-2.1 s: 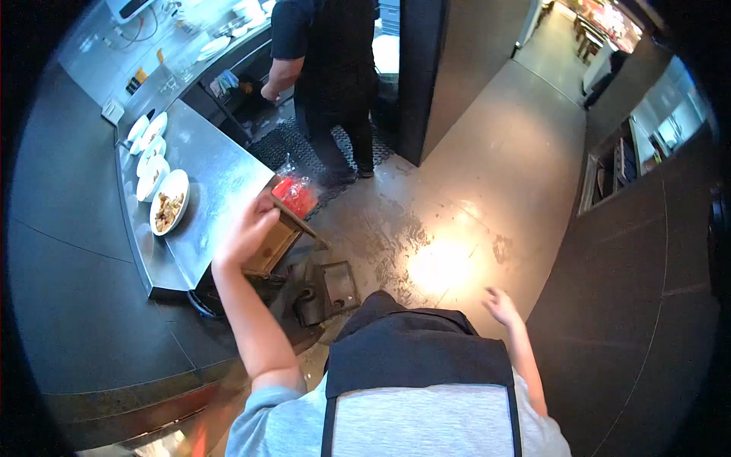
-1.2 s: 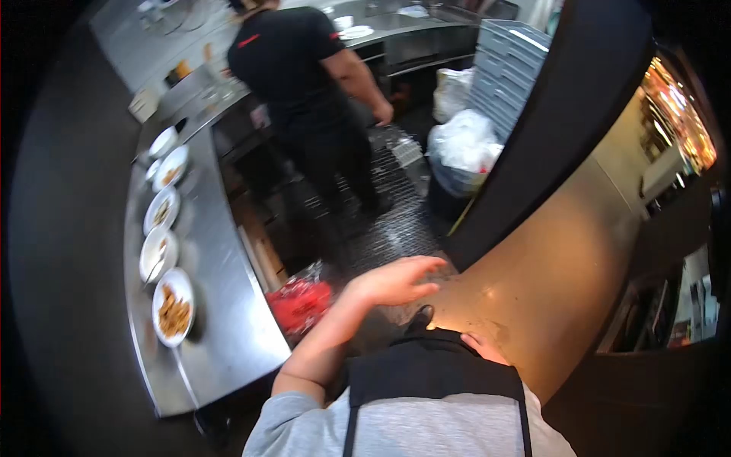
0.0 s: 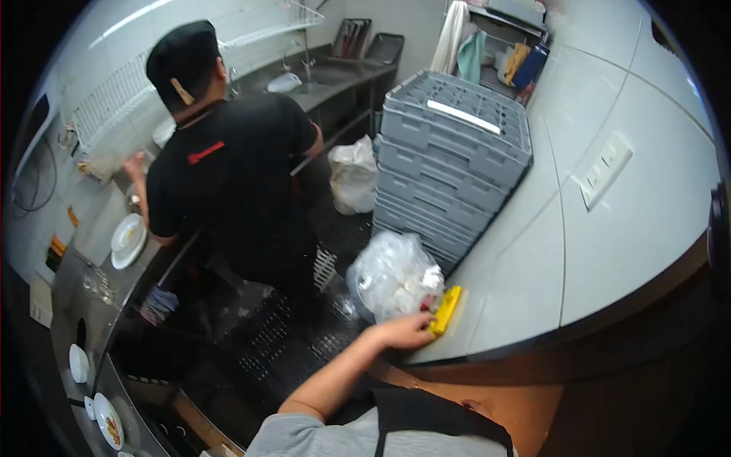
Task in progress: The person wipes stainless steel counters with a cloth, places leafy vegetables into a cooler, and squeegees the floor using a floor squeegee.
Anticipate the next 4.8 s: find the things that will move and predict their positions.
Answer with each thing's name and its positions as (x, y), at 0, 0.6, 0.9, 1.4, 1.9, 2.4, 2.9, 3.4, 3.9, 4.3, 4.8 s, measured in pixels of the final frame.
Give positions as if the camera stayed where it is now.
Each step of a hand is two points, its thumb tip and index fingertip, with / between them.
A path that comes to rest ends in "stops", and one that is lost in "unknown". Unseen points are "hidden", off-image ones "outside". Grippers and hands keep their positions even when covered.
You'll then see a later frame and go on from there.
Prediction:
left hand: (431, 337)/(435, 320) (376, 266)/(385, 256) (348, 237)/(358, 231) (355, 230)/(364, 225) (324, 162)/(329, 158) (337, 147)/(339, 145) (352, 122)/(355, 122) (400, 54)/(404, 54) (469, 64)/(476, 62) (519, 90)/(523, 79) (521, 92)/(521, 85)
right hand: (458, 410)/(461, 401) (457, 361)/(466, 362) (461, 373)/(469, 380) (471, 347)/(486, 357) (457, 340)/(474, 353) (450, 270)/(480, 265) (462, 204)/(488, 193) (484, 113)/(497, 111) (499, 113)/(503, 114) stops

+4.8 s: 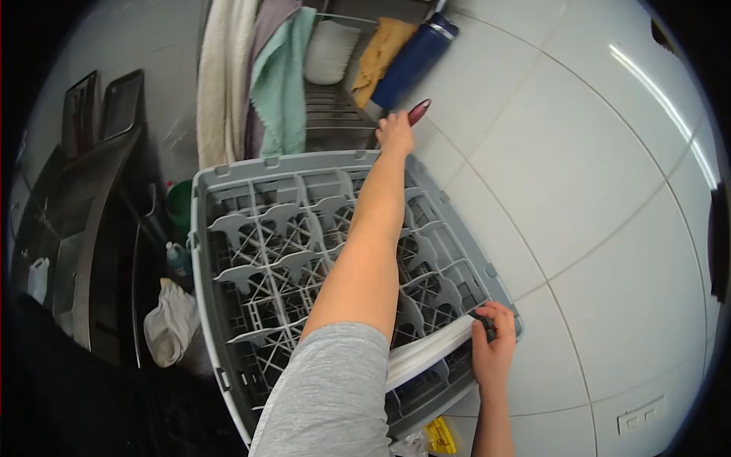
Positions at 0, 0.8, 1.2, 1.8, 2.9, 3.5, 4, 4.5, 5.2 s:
broom with metal pole and maroon grip: (409, 119) (150, 226) (107, 266) (165, 386) outside outside outside (562, 445) (579, 428)
left hand: (410, 131)/(404, 114) (118, 163)/(123, 174) (50, 121)/(54, 156) (91, 291)/(103, 309) outside outside outside (562, 453)/(557, 456) (576, 437)/(575, 438)
right hand: (480, 325)/(483, 313) (474, 324)/(473, 316) (474, 323)/(474, 319) (502, 437)/(502, 432) outside outside outside outside outside

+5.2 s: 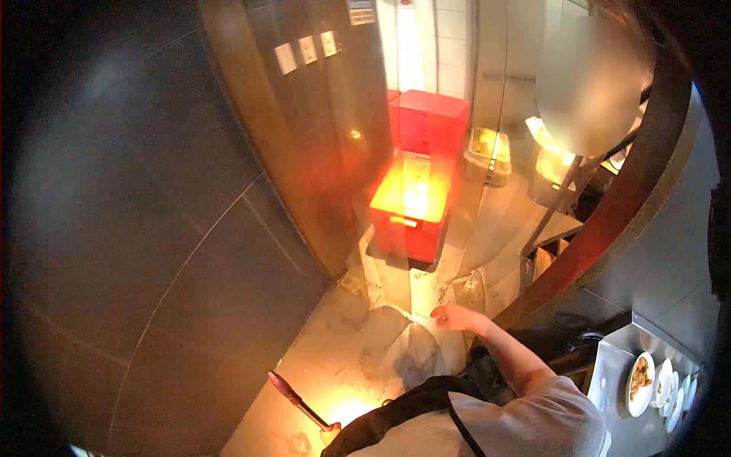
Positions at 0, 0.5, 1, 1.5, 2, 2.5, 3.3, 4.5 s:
broom with metal pole and maroon grip: (315, 418) (353, 312) (408, 226) (429, 197) (457, 153) (488, 127) (549, 120) (650, 147)
left hand: (336, 422)/(339, 430) (366, 325)/(361, 334) (412, 236)/(406, 243) (434, 199)/(432, 204) (463, 159)/(462, 161) (498, 136)/(498, 136) (554, 126)/(553, 126) (645, 162)/(641, 162)
right hand: (436, 325)/(432, 318) (409, 175)/(403, 154) (522, 103)/(533, 98) (622, 76)/(624, 70) (593, 76)/(593, 71) (549, 103)/(547, 101) (593, 130)/(592, 130) (663, 135)/(660, 135)

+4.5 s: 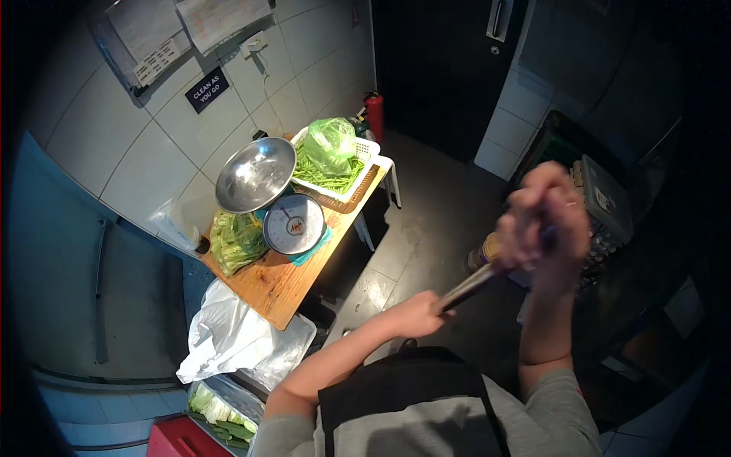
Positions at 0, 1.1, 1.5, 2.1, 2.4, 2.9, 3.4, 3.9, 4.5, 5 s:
broom with metal pole and maroon grip: (459, 294) (459, 194) (488, 243) (507, 208) (511, 187) (494, 184) (512, 248) (502, 296) (561, 291) (534, 267)
left hand: (454, 317)/(434, 319) (484, 252)/(481, 249) (489, 301)/(486, 298) (498, 240)/(495, 239) (501, 225)/(500, 222) (471, 223)/(472, 224) (477, 299)/(478, 298) (471, 322)/(473, 321) (520, 318)/(525, 320) (477, 303)/(482, 308)
right hand: (561, 191)/(529, 196) (574, 155)/(562, 178) (641, 295)/(627, 297) (526, 210)/(524, 218) (528, 164)/(518, 178) (544, 159)/(523, 173) (576, 219)/(553, 255) (510, 336)/(489, 338) (551, 266)/(537, 267) (600, 206)/(575, 204)

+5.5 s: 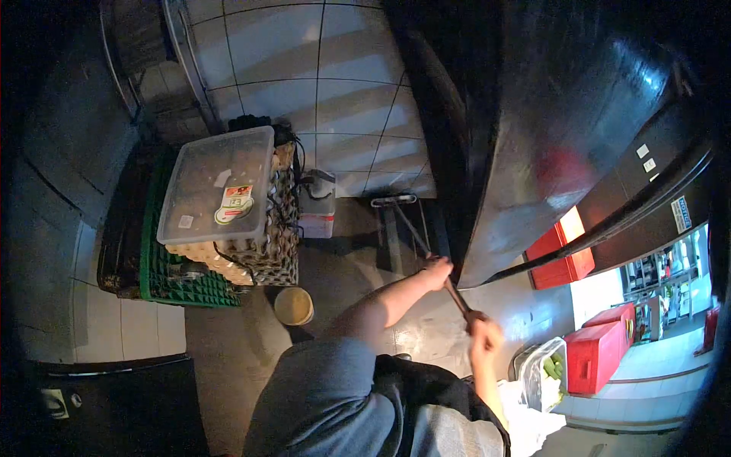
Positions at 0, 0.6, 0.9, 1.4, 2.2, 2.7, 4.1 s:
broom with metal pole and maroon grip: (434, 263) (478, 354) (457, 349) (400, 301) (469, 316) (427, 275) (431, 284)
left hand: (446, 284)/(448, 278) (478, 372)/(481, 365) (475, 373)/(470, 366) (417, 304)/(415, 302) (489, 319)/(488, 313) (436, 260)/(435, 255) (431, 274)/(431, 274)
right hand: (484, 323)/(479, 337) (585, 403)/(575, 417) outside (530, 346)/(529, 357) unknown

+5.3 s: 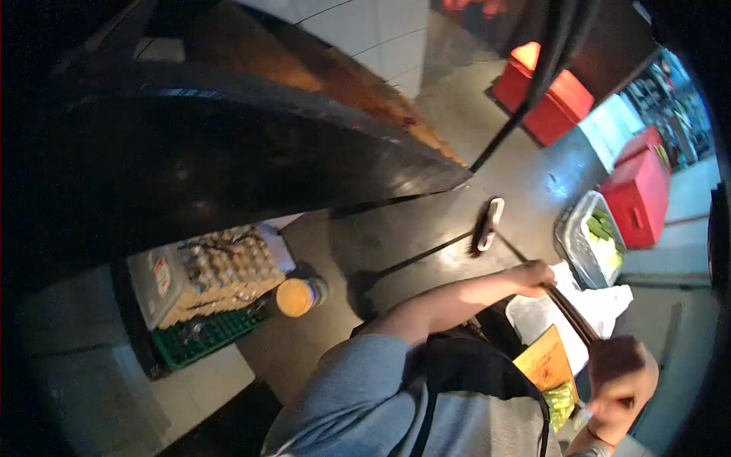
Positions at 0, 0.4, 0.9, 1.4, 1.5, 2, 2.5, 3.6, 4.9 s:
broom with metal pole and maroon grip: (540, 278) (438, 289) (410, 269) (432, 243) (444, 245) (556, 304) (601, 277) (593, 252) (521, 359)
left hand: (550, 292)/(541, 288) (473, 295)/(462, 294) (441, 277)/(437, 271) (434, 247)/(433, 244) (441, 255)/(441, 251) (554, 338)/(551, 332) (573, 292)/(575, 288) (557, 277)/(559, 276) (478, 353)/(478, 355)
right hand: (594, 423)/(613, 401) (649, 407)/(632, 400) (591, 328)/(568, 347) (505, 324)/(496, 338) (513, 330)/(502, 343) (640, 423)/(625, 431) (692, 345)/(688, 339) (657, 321)/(643, 332) outside

